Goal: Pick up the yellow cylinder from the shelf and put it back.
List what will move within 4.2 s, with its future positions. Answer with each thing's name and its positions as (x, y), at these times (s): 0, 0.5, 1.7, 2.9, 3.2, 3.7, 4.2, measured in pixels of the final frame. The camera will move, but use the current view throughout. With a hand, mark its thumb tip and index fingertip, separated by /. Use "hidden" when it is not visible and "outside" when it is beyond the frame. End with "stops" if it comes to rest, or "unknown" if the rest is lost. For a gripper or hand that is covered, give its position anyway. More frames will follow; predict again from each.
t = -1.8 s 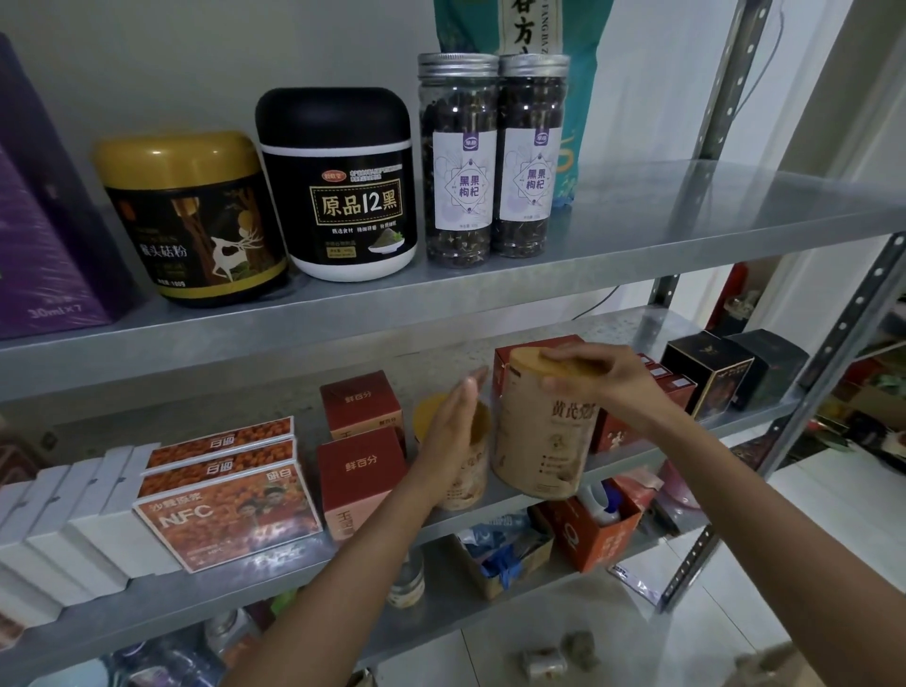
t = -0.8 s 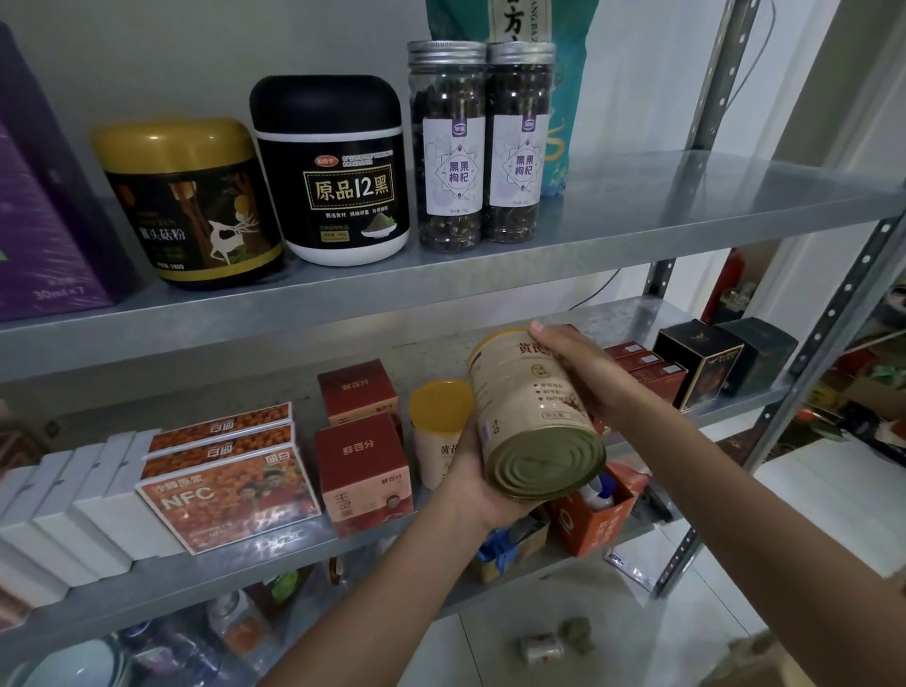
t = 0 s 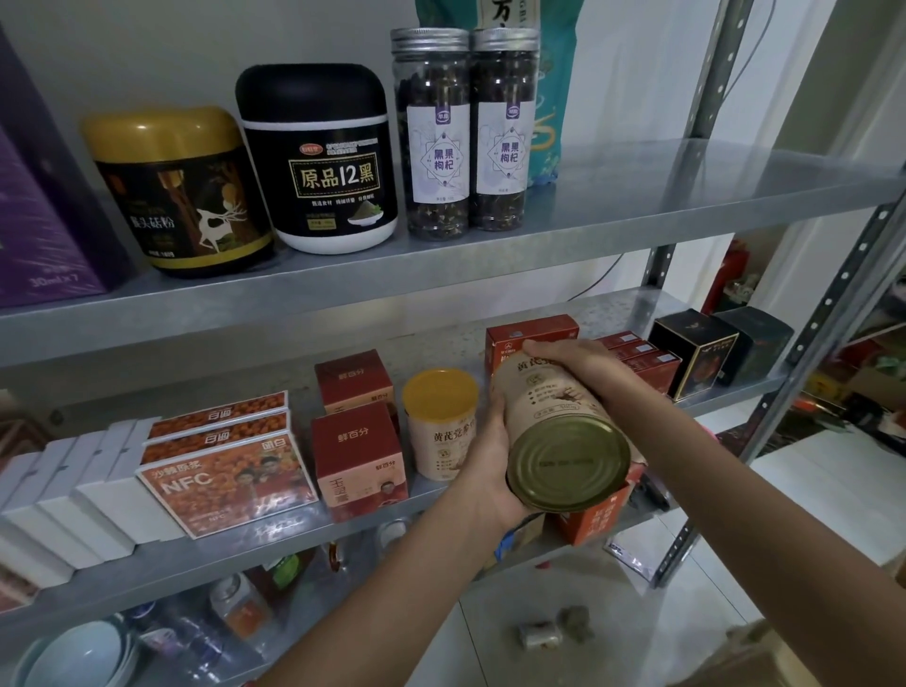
yellow-lidded cylindrical can: (556, 431) (556, 423) (541, 418) (534, 428) (531, 427) (528, 416) (521, 410)
left hand: (508, 381)/(570, 415) (511, 391)/(581, 424) (503, 376)/(541, 399) (534, 393)/(521, 397) (507, 385)/(537, 409) (505, 376)/(519, 396) (489, 391)/(517, 402)
right hand: (517, 342)/(526, 361) (547, 344)/(528, 368) (548, 333)/(533, 363) (521, 348)/(529, 380) (550, 341)/(531, 365) (542, 338)/(534, 361) (543, 358)/(536, 359)

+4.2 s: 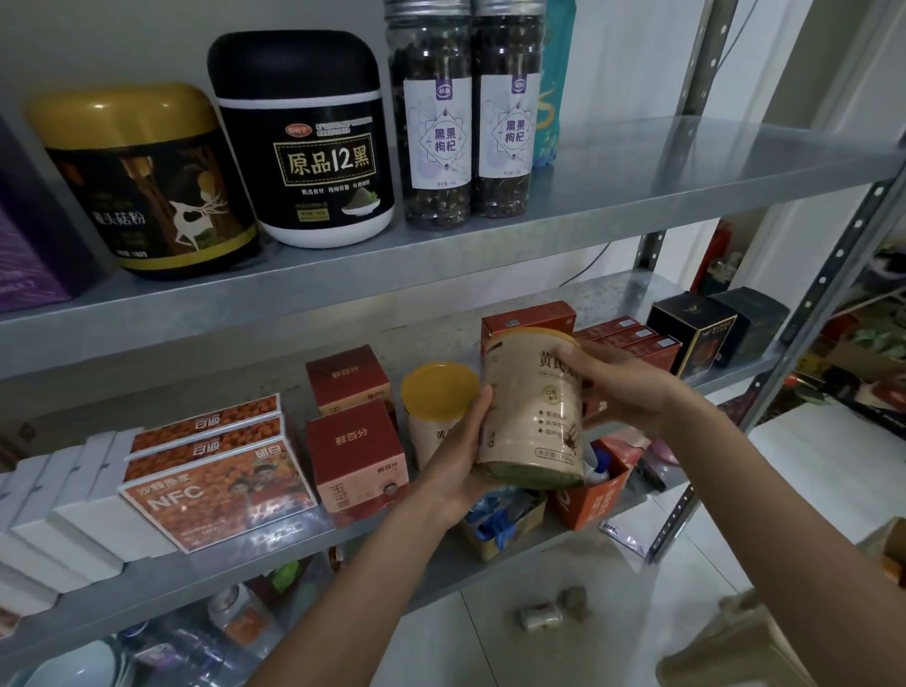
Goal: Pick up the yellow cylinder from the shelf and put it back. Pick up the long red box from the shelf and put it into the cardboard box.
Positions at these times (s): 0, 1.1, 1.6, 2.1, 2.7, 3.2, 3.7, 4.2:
yellow-lidded cylindrical can: (531, 407) (530, 387) (503, 392) (519, 385) stops
long red box with deer: (653, 356) (653, 356) (653, 356) (653, 356) (632, 380) (671, 377) stops
left hand: (497, 389)/(524, 397) (470, 393)/(441, 355) (469, 410)/(438, 364) (551, 402)/(506, 348) (614, 409)/(581, 365) (653, 402)/(643, 364) (623, 374)/(613, 381) (656, 430)/(652, 373)
right hand: (553, 352)/(543, 352) (524, 385)/(566, 329) (483, 402)/(526, 343) (611, 369)/(612, 339) (653, 383)/(653, 359) (675, 393)/(672, 362) (707, 358)/(674, 360) (692, 366)/(690, 371)

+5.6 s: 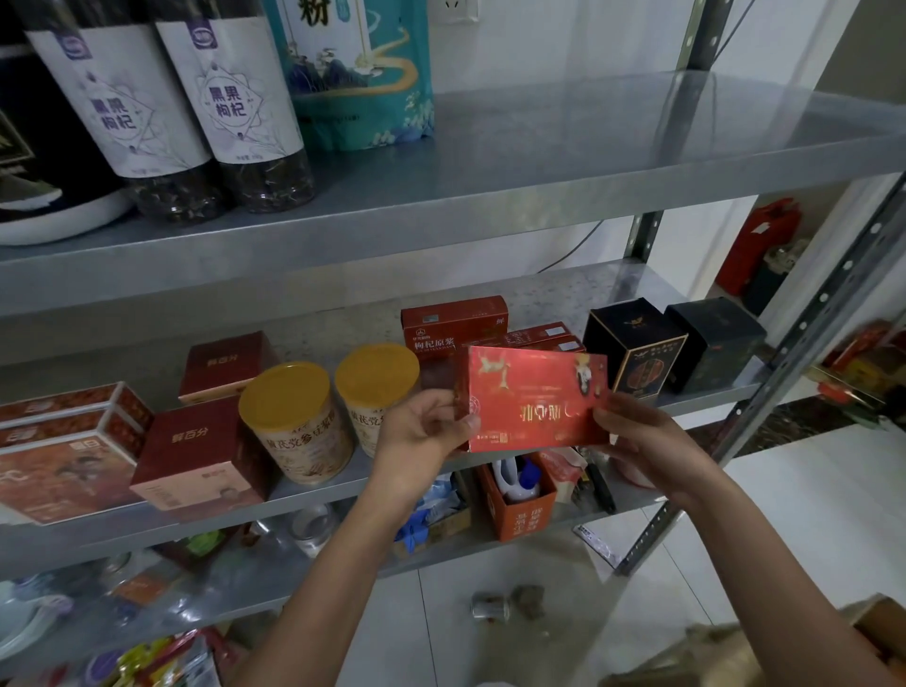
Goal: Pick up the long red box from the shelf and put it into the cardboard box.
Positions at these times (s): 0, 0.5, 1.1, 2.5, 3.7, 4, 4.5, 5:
long red box with deer: (535, 399) (546, 407) (533, 411) (588, 420) outside outside outside outside
left hand: (479, 419)/(476, 398) (484, 423)/(499, 370) (466, 431)/(451, 388) (544, 437)/(550, 395) (888, 662)/(887, 577) outside outside/(880, 648) (801, 626)/(793, 561)
right hand: (595, 414)/(584, 397) (613, 404)/(597, 383) (594, 418)/(590, 389) (627, 430)/(654, 352) outside outside outside unknown

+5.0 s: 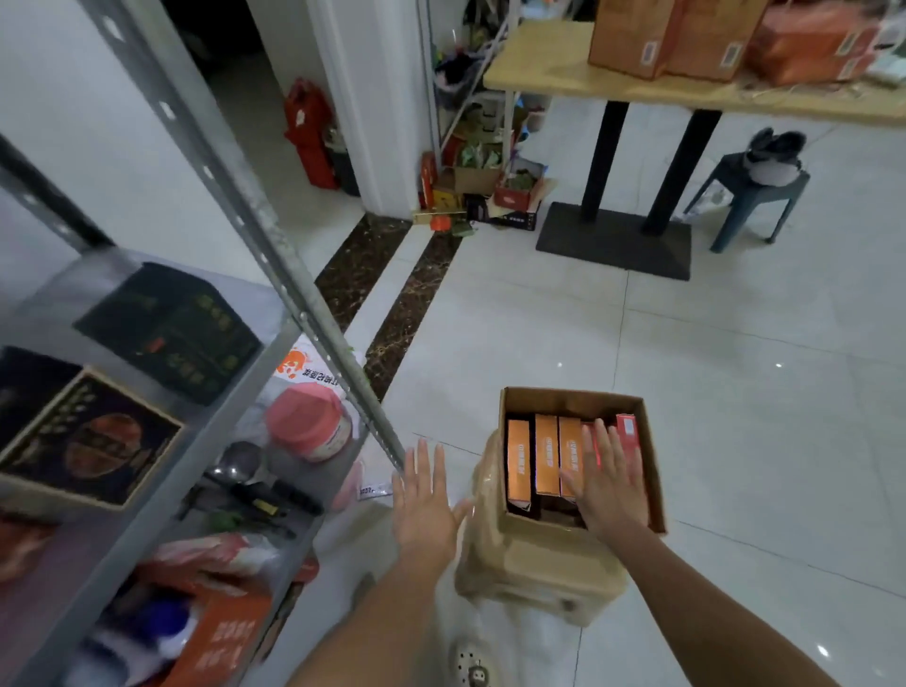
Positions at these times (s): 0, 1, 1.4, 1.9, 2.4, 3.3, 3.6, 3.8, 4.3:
left hand: (468, 488)/(434, 441) outside outside outside outside outside outside unknown

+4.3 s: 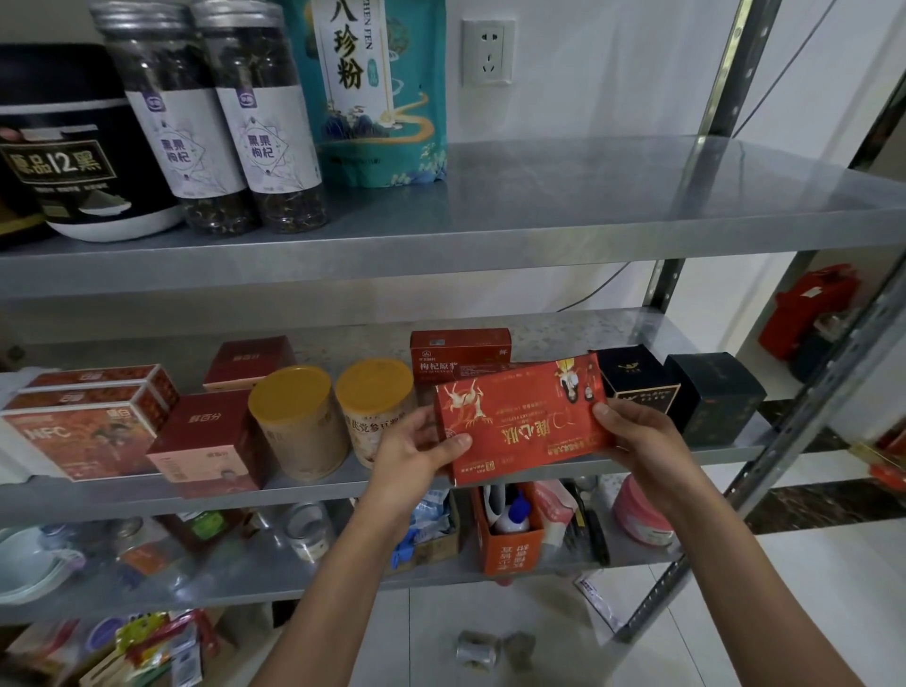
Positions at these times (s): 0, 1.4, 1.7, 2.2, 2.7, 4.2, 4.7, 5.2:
long red box with deer: (525, 418) (518, 429) (526, 441) (538, 431) (675, 564) outside outside hidden
left hand: (466, 438)/(456, 410) (442, 394)/(457, 411) (507, 480)/(498, 412) (509, 426)/(508, 401) (649, 527)/(639, 500) outside (596, 573)/(585, 499) (412, 415)/(377, 363)
right hand: (591, 408)/(577, 412) (585, 411)/(576, 389) (574, 415)/(571, 423) (581, 432)/(586, 398) (700, 583)/(764, 563) outside (686, 609)/(713, 562) (490, 424)/(491, 375)

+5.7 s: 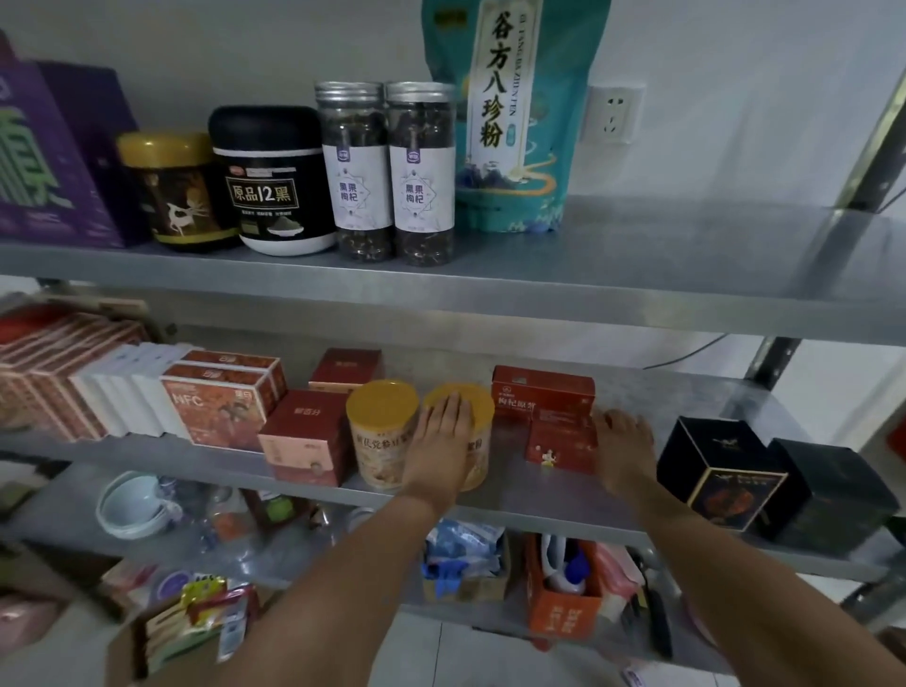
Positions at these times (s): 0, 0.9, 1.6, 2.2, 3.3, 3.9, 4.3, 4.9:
long red box with deer: (563, 442) (557, 428) (618, 494) (598, 484) (604, 506) (684, 566) outside outside
left hand: (471, 440)/(461, 389) (528, 452)/(537, 437) (569, 454)/(554, 420) (547, 499)/(524, 446) (566, 504)/(562, 473) (649, 505)/(652, 482) (882, 675)/outside outside
right hand: (590, 443)/(595, 402) (602, 431)/(598, 418) (662, 534)/(647, 451) (658, 504)/(649, 474) (648, 546)/(629, 490) (738, 615)/(730, 584) outside outside

